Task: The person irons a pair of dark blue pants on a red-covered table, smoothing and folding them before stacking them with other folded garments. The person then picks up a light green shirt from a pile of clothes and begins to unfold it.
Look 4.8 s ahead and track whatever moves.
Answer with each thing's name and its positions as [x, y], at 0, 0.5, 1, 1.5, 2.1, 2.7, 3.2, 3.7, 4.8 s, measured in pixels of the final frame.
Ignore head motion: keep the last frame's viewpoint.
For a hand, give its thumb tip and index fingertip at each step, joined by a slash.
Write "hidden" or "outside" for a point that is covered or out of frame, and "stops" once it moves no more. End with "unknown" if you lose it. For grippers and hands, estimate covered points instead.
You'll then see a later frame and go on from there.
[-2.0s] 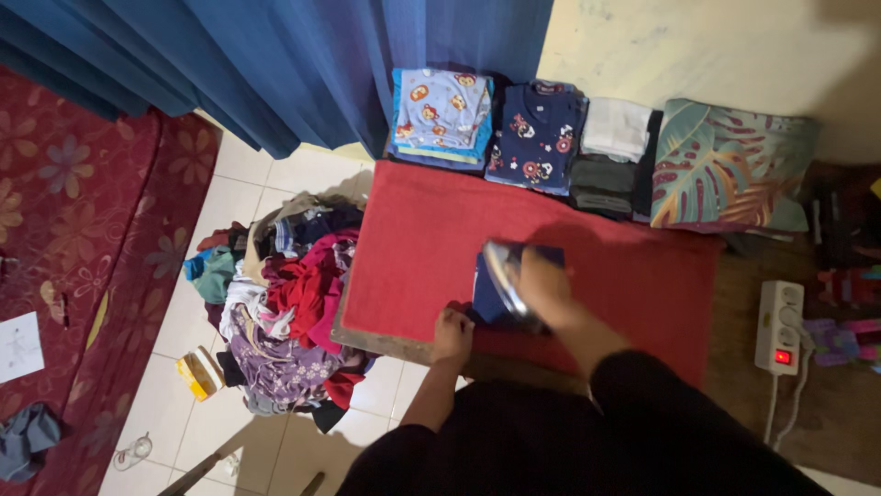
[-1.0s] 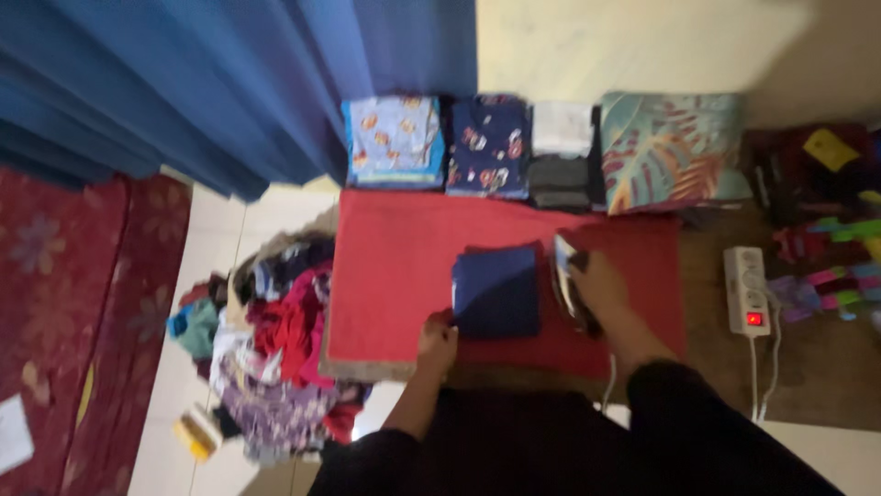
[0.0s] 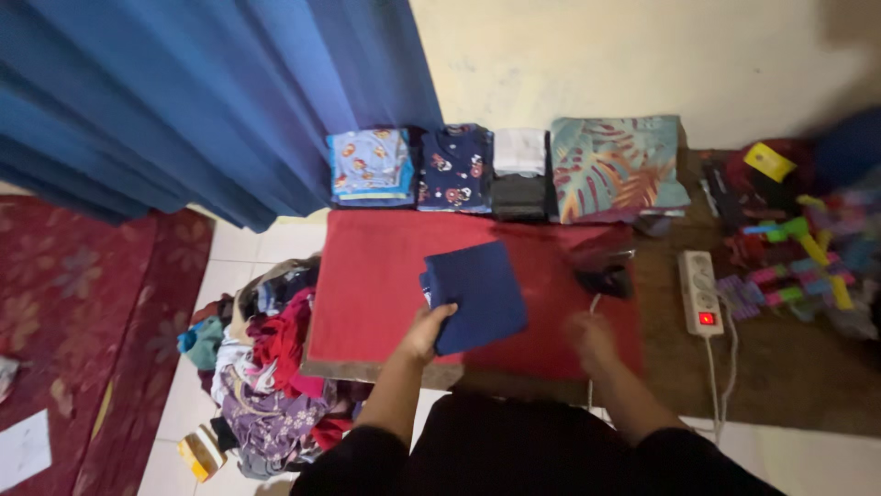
dark blue folded pants: [475, 296] [442, 311] [371, 197] [372, 154] [375, 143] [377, 148] [347, 161] stops
left hand: [454, 306]/[453, 301] [391, 309]/[418, 305] [339, 202]/[336, 189] [346, 158]/[345, 146] [379, 157]/[376, 136] [380, 169]/[376, 141] [339, 317]/[312, 292] [327, 424]/[291, 416] [251, 439]/[230, 436]
right hand: [574, 313]/[567, 306] [495, 279]/[461, 290] [399, 186]/[396, 173] [398, 147]/[400, 131] [382, 155]/[384, 132] [386, 164]/[392, 138] [377, 246]/[371, 211] [383, 364]/[367, 330] [245, 355]/[234, 351]

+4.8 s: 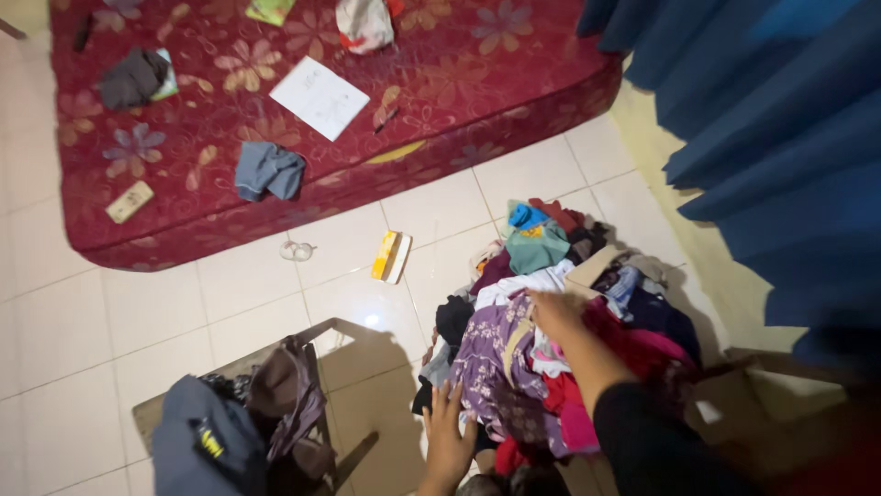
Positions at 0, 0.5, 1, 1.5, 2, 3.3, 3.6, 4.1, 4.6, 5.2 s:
light green shirt: [537, 248] [553, 255] [569, 310] [646, 430] outside outside outside outside outside outside
left hand: [473, 417]/[460, 383] [458, 413]/[447, 384] [471, 388]/[459, 357] [561, 406]/[548, 352] outside/[489, 475] outside outside outside outside outside
right hand: [532, 312]/[526, 291] [542, 286]/[545, 289] [608, 322]/[597, 317] [805, 443]/[757, 363] outside outside outside outside outside outside

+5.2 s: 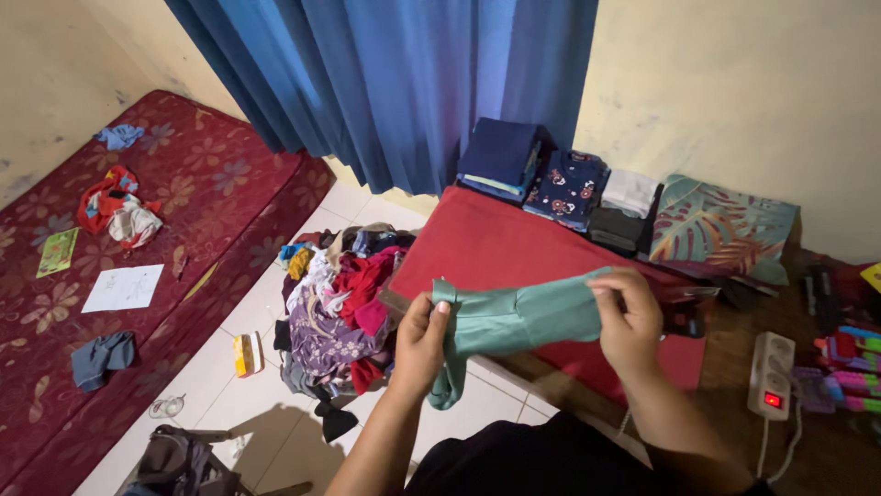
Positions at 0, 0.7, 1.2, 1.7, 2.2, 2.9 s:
light green shirt: [516, 320] [585, 298] [537, 330] [533, 306] [539, 332] [459, 251]
left hand: [447, 302]/[455, 302] [502, 321]/[504, 330] [584, 359]/[581, 361] [437, 285]/[460, 287] [481, 311]/[528, 327] [435, 248]/[411, 227]
right hand: [598, 286]/[598, 284] [672, 228]/[666, 213] [520, 319]/[492, 315] [561, 325]/[540, 297] [557, 282]/[538, 293] [590, 235]/[599, 234]

